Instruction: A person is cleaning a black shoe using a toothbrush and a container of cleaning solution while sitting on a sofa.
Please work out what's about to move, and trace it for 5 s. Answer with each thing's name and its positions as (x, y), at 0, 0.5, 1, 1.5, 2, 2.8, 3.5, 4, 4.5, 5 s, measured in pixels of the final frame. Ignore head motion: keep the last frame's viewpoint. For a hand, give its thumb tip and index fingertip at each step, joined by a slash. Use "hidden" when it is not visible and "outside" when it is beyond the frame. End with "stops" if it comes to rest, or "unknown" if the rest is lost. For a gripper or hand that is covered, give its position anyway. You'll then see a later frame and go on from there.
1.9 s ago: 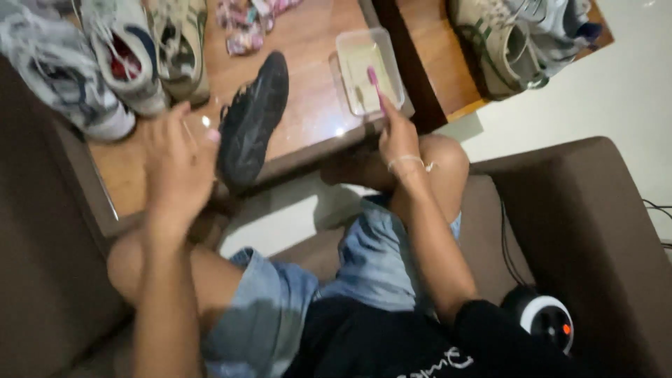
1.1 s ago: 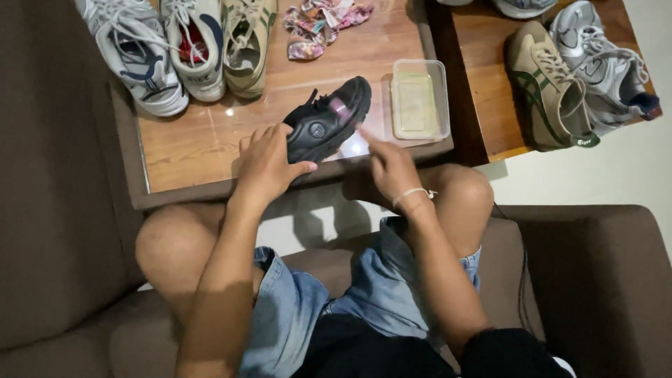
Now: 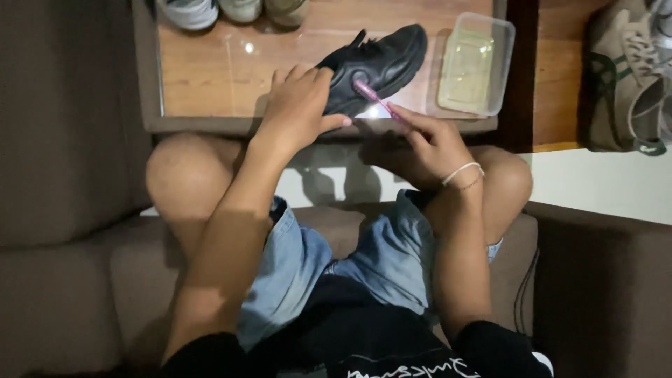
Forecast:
pink toothbrush: (384, 105) (421, 77) (421, 73) (373, 110) (382, 89) (417, 82) (415, 87) (429, 74) (409, 89) (382, 106)
left hand: (349, 123)/(325, 88) (345, 121)/(328, 71) (345, 118)/(330, 71) (344, 120)/(327, 73) (345, 117)/(329, 71) (343, 117)/(326, 76) (343, 119)/(327, 74) (344, 116)/(327, 67) stops
right hand: (424, 127)/(402, 100) (427, 112)/(418, 87) (427, 113)/(420, 85) (398, 130)/(382, 105) (395, 126)/(381, 101) (421, 118)/(412, 91) (423, 119)/(413, 91) (432, 112)/(426, 82) (421, 116)/(412, 92) (411, 123)/(400, 102)

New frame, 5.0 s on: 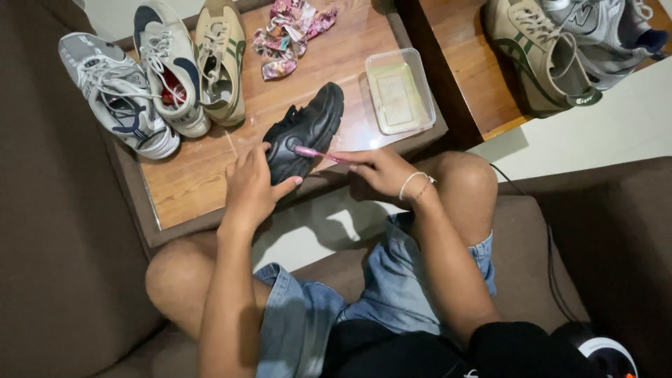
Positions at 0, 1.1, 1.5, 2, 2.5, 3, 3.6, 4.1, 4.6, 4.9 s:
black shoe: (302, 135) (305, 135) (305, 136) (303, 135) (302, 136) (293, 130) (282, 138) stops
pink toothbrush: (329, 158) (341, 143) (336, 144) (323, 162) (344, 128) (325, 141) (301, 130) (312, 127) (391, 95) (410, 112)
right hand: (359, 161)/(343, 149) (356, 162)/(341, 149) (360, 157)/(345, 143) (347, 174)/(328, 160) (364, 149)/(350, 133) (345, 154)/(338, 150) (317, 144)/(314, 142) (327, 137)/(326, 136) (397, 123)/(398, 92) (422, 147)/(410, 113)

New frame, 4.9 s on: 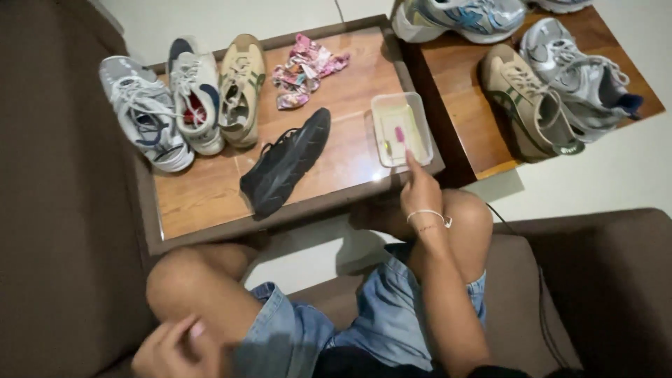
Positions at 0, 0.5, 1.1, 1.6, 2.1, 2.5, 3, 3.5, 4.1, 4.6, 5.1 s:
black shoe: (286, 163) (286, 163) (286, 163) (307, 165) (309, 167) (307, 166) (306, 165) (302, 164) (305, 162) (300, 163) (300, 165)
pink toothbrush: (405, 150) (394, 144) (405, 144) (343, 155) (346, 169) (328, 182) (342, 164) (312, 180) (320, 173) (327, 192) (417, 147)
left hand: (204, 322)/(200, 316) (174, 333)/(175, 317) (255, 193)/(231, 170) (290, 220)/(266, 178) (285, 181)/(270, 181) (276, 174)/(266, 189) (273, 173)/(265, 189) (253, 168)/(253, 169) (253, 165)/(257, 172) (252, 167)/(255, 178) (254, 172)/(254, 187)
right hand: (415, 182)/(406, 150) (403, 178)/(393, 147) (408, 171)/(406, 143) (365, 181)/(346, 159) (367, 190)/(348, 172) (358, 198)/(344, 185) (359, 195)/(345, 175) (332, 203)/(311, 180) (336, 199)/(319, 181) (357, 204)/(338, 193) (424, 180)/(415, 155)

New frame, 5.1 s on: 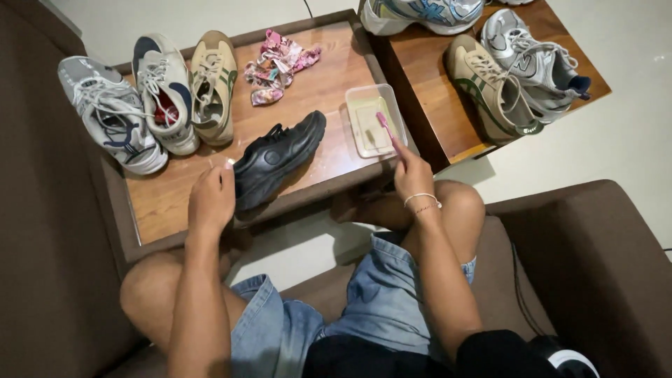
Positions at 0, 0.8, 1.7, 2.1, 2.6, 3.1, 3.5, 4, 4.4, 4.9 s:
pink toothbrush: (391, 134) (304, 167) (301, 176) (296, 175) (294, 177) (336, 142) (298, 172) (297, 158) (291, 174) (298, 158)
right hand: (399, 166)/(389, 143) (324, 191)/(305, 174) (325, 195)/(303, 178) (320, 194)/(302, 177) (320, 194)/(298, 176) (353, 172)/(336, 151) (319, 193)/(297, 175) (318, 188)/(298, 167) (311, 197)/(287, 178) (320, 187)/(299, 164)

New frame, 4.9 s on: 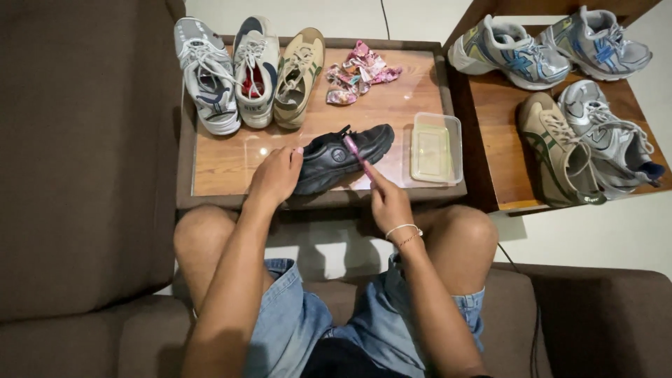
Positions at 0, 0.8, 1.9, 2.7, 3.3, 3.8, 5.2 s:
black shoe: (340, 156) (340, 156) (342, 159) (339, 162) (339, 160) (339, 161) (322, 146)
pink toothbrush: (361, 161) (354, 171) (364, 177) (393, 164) (395, 159) (397, 157) (346, 166)
right hand: (373, 194)/(361, 166) (366, 195)/(353, 172) (385, 198)/(369, 175) (397, 192)/(389, 167) (396, 185)/(390, 165) (398, 185)/(393, 159) (363, 189)/(348, 167)

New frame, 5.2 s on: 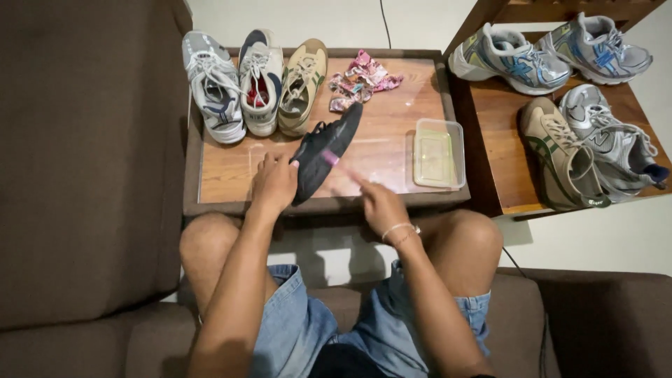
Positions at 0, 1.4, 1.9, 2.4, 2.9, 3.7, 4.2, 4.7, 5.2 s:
black shoe: (323, 152) (320, 148) (326, 143) (341, 147) (339, 154) (331, 153) (330, 151) (330, 154) (340, 162)
pink toothbrush: (348, 171) (327, 161) (438, 153) (421, 158) (347, 177) (350, 161) (329, 173) (326, 180) (393, 157)
left hand: (295, 162)/(289, 161) (388, 266)/(380, 264) (322, 177)/(287, 149) (329, 186)/(307, 151) (310, 162)/(313, 159) (291, 160)/(292, 147) (291, 167)/(289, 148) (292, 174)/(284, 149) (314, 191)/(304, 150)
right hand: (365, 194)/(350, 172) (346, 177)/(333, 165) (435, 179)/(435, 153) (416, 187)/(417, 162) (372, 195)/(362, 181) (363, 191)/(349, 169) (346, 194)/(330, 177) (349, 200)/(331, 180) (399, 186)/(390, 163)

